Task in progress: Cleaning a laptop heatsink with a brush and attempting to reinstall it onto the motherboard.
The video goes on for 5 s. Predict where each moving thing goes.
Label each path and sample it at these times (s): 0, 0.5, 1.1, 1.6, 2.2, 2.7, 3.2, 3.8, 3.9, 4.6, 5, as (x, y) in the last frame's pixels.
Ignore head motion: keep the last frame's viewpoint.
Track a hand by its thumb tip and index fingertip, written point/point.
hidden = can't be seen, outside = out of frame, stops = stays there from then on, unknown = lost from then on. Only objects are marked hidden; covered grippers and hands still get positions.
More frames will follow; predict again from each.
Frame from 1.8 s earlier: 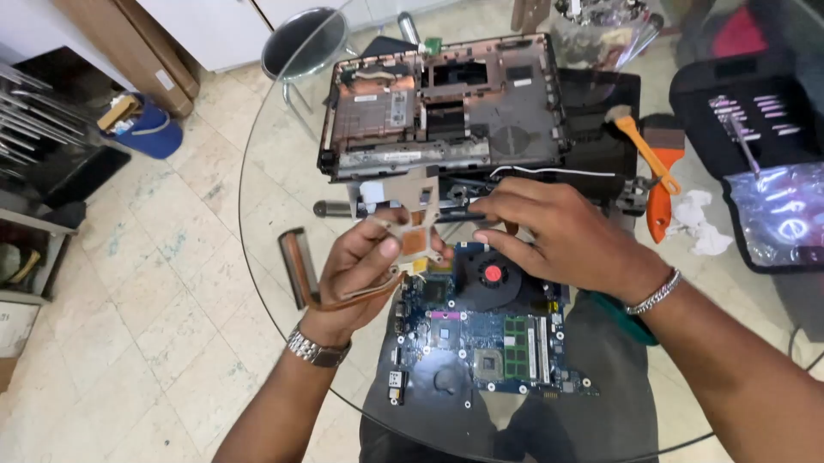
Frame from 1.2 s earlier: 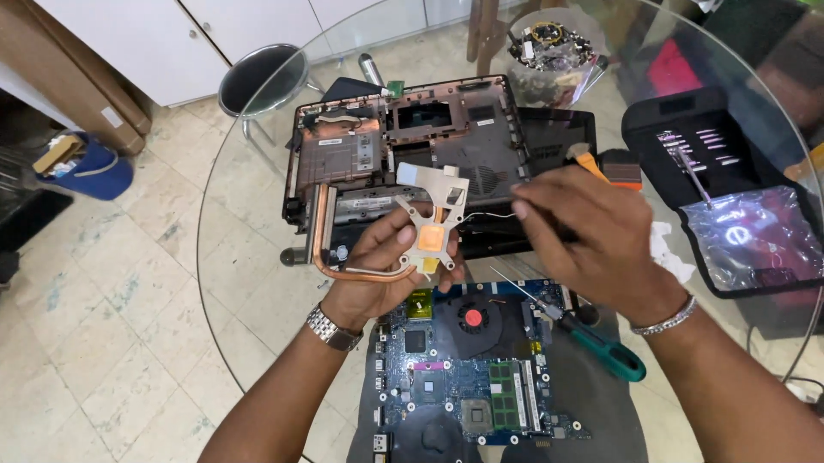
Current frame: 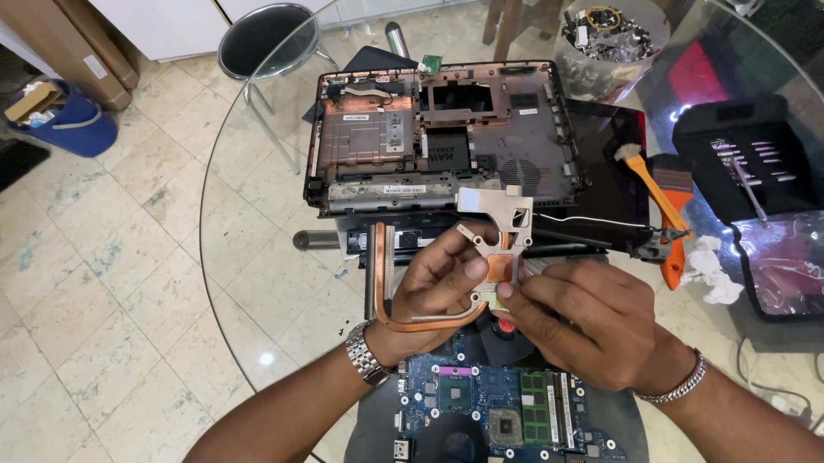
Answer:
copper pipe laptop heatsink: (479, 273) (478, 275) (467, 265) (479, 295) (458, 279) (463, 284) (467, 285) (468, 291) (471, 286) (480, 304) (487, 305)
small yellow-handled brush: (651, 188) (651, 188) (650, 185) (694, 148) (594, 302) (570, 331) (533, 358) (612, 291) (571, 335) (609, 303) (612, 310)
left hand: (480, 265)/(498, 236) (480, 262)/(492, 240) (473, 256)/(496, 225) (488, 285)/(517, 256) (477, 261)/(518, 203) (480, 248)/(528, 212) (482, 253)/(526, 219) (477, 255)/(527, 225) (479, 254)/(527, 214) (499, 270)/(545, 235) (507, 278)/(548, 240)
right hand: (504, 302)/(503, 291) (502, 298)/(504, 293) (644, 186)/(660, 180) (701, 123)/(744, 85) (541, 305)/(545, 286) (509, 329)/(497, 303) (494, 348)/(492, 318) (532, 271)/(553, 270) (520, 290)/(532, 283) (545, 281)/(539, 266) (550, 274)/(555, 263)

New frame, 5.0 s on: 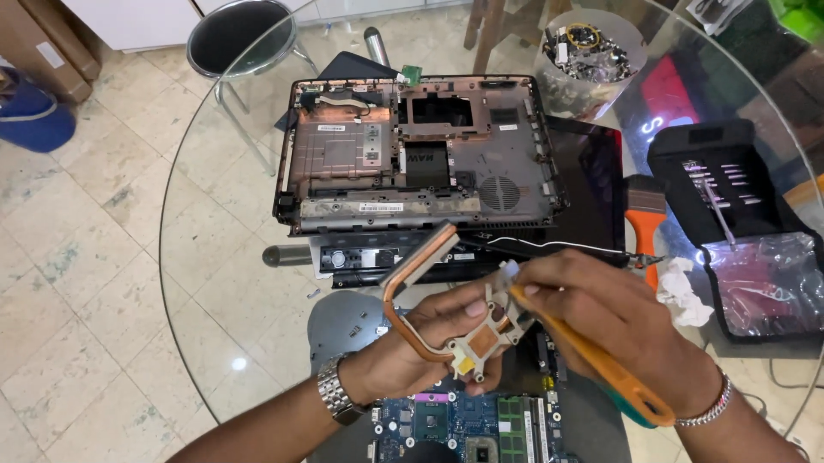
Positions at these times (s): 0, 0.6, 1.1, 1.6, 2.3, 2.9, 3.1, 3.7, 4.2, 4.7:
copper pipe laptop heatsink: (463, 337) (441, 319) (448, 319) (452, 326) (452, 324) (444, 319) (437, 312) (443, 323) (437, 305) (456, 310)
small yellow-handled brush: (590, 352) (578, 339) (559, 350) (556, 365) (509, 411) (524, 400) (529, 382) (557, 339) (532, 370) (518, 430)
left hand: (484, 311)/(526, 269) (458, 286)/(499, 234) (460, 291)/(489, 228) (469, 287)/(515, 252) (480, 299)/(518, 268) (455, 282)/(491, 235) (444, 274)/(478, 225) (442, 286)/(454, 223) (436, 279)/(409, 208) (476, 292)/(469, 222)
right hand: (528, 311)/(533, 301) (519, 300)/(526, 298) (508, 308)/(509, 305) (491, 324)/(487, 314) (473, 384)/(473, 367) (471, 372)/(469, 369) (472, 353)/(467, 343) (490, 312)/(490, 310) (470, 348)/(467, 345) (458, 413)/(465, 396)

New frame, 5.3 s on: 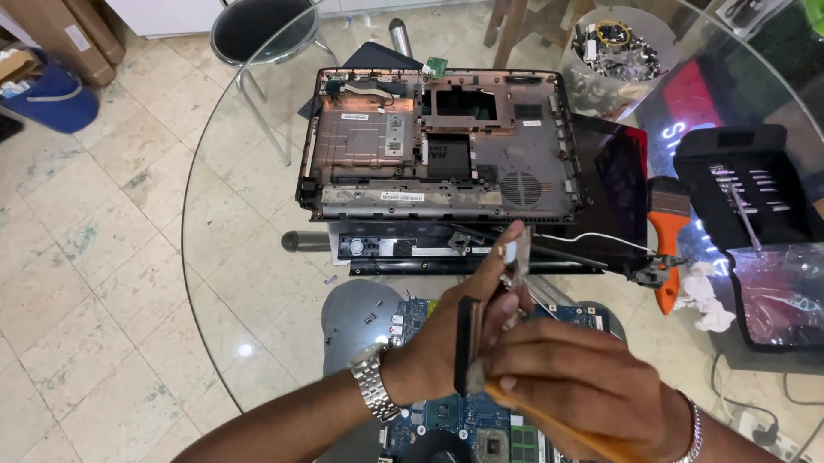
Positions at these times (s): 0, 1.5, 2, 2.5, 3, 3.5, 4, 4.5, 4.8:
copper pipe laptop heatsink: (494, 306) (467, 239) (442, 252) (410, 226) (452, 243) (461, 247) (461, 246) (452, 241) (449, 237)
small yellow-handled brush: (554, 422) (628, 252) (568, 292) (632, 311) (598, 400) (585, 409) (597, 401) (605, 372) (608, 375)
left hand: (518, 295)/(514, 223) (451, 257)/(395, 157) (494, 341)/(526, 235) (429, 264)/(491, 216) (469, 302)/(526, 284) (475, 311)/(521, 277) (476, 315)/(523, 277) (461, 303)/(517, 272) (455, 297)/(510, 270)
right hand: (497, 404)/(498, 388) (582, 261)/(567, 285) (538, 295)/(500, 305) (544, 332)/(534, 311) (517, 366)/(515, 345) (505, 387)/(495, 360) (513, 356)/(502, 328) (517, 333)/(515, 314) (516, 344)/(514, 329)

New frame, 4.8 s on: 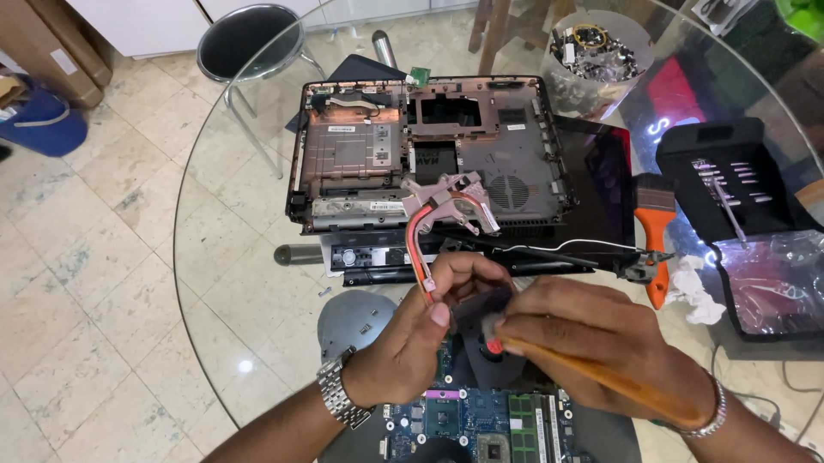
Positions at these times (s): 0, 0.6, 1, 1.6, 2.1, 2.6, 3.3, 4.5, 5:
copper pipe laptop heatsink: (433, 244) (428, 249) (426, 247) (430, 256) (439, 256) (437, 254) (448, 257) stops
small yellow-handled brush: (595, 373) (620, 347) (604, 359) (605, 354) (600, 345) (590, 377) (590, 390) (599, 377) (585, 384)
left hand: (440, 304)/(495, 273) (439, 302)/(497, 272) (437, 298)/(494, 273) (442, 307)/(502, 275) (451, 309)/(507, 273) (458, 313)/(507, 279) (467, 318)/(513, 283) (483, 346)/(507, 262) (485, 349)/(504, 260)
right hand: (505, 347)/(502, 332) (536, 312)/(521, 295) (517, 341)/(511, 319) (518, 329)/(511, 304) (548, 331)/(531, 298) (499, 349)/(499, 334) (496, 367)/(490, 351) (513, 355)/(499, 335) (503, 357)/(492, 330)

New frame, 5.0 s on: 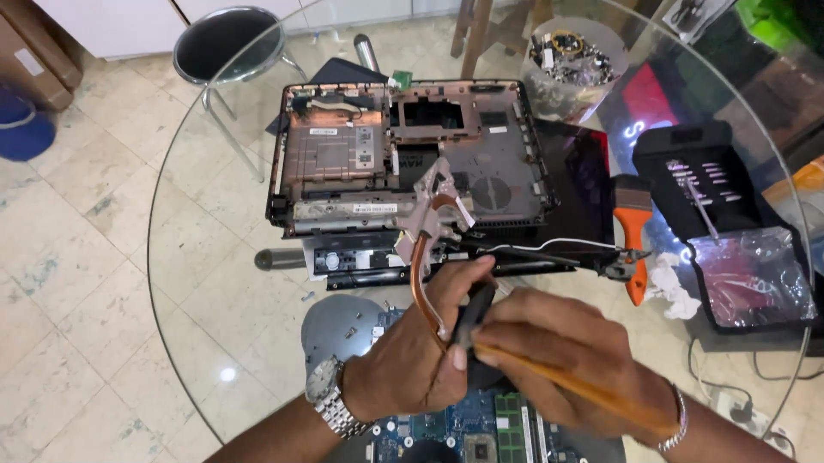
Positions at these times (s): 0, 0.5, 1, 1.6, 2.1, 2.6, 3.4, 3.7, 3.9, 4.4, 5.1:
copper pipe laptop heatsink: (430, 260) (423, 261) (409, 257) (389, 249) (411, 249) (405, 252) (388, 251) (369, 254) (387, 276) outside outside
small yellow-handled brush: (566, 381) (567, 391) (557, 398) (569, 335) (562, 383) (611, 334) (638, 268) (711, 186) (688, 287) (667, 318) (667, 318)
left hand: (468, 349)/(486, 259) (466, 349)/(487, 263) (451, 336)/(471, 249) (416, 309)/(457, 233) (425, 309)/(479, 249) (419, 312)/(478, 250) (408, 314)/(462, 246) (400, 339)/(453, 252) (405, 383)/(477, 277) outside outside
right hand: (486, 357)/(475, 330) (478, 356)/(473, 330) (474, 361)/(471, 342) (501, 305)/(492, 281) (489, 332)/(489, 316) (527, 315)/(516, 291) (561, 277)/(541, 255) (688, 246)/(700, 212) (683, 337)/(692, 311) (622, 441)/(626, 363) outside/(521, 441)

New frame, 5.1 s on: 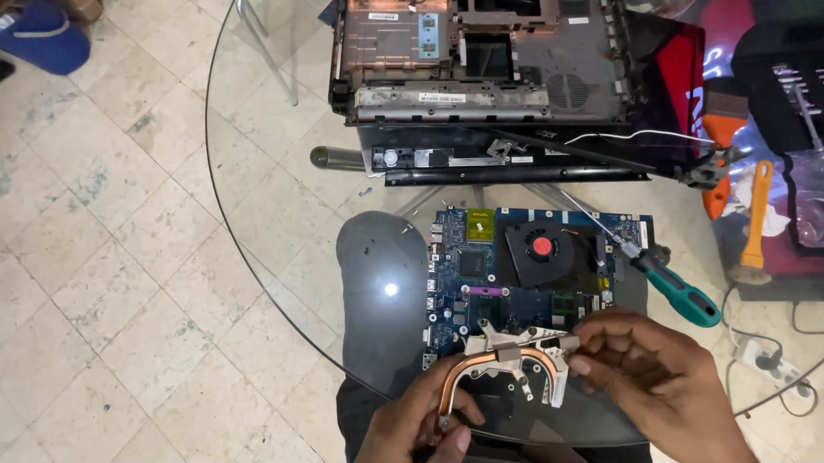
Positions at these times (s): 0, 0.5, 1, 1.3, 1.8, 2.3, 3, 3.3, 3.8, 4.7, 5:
copper pipe laptop heatsink: (496, 370) (492, 386) (485, 356) (478, 333) (483, 330) (484, 332) (487, 335) (483, 336) (484, 334) (486, 328) (491, 325)
left hand: (471, 421)/(465, 354) (460, 417)/(452, 363) (468, 447)/(440, 342) (472, 423)/(438, 326) (477, 418)/(445, 331) (478, 419)/(444, 331) (480, 429)/(448, 333) (474, 424)/(447, 331) (473, 426)/(447, 330) (481, 422)/(464, 316) (484, 418)/(470, 318)
right hand: (578, 365)/(574, 339) (535, 405)/(551, 339) (548, 398)/(558, 317) (534, 364)/(547, 292) (539, 361)/(548, 287) (538, 363)/(547, 294) (539, 364)/(550, 290) (534, 362)/(547, 289) (532, 361)/(540, 293) (556, 357)/(563, 317) (561, 356)/(566, 319)

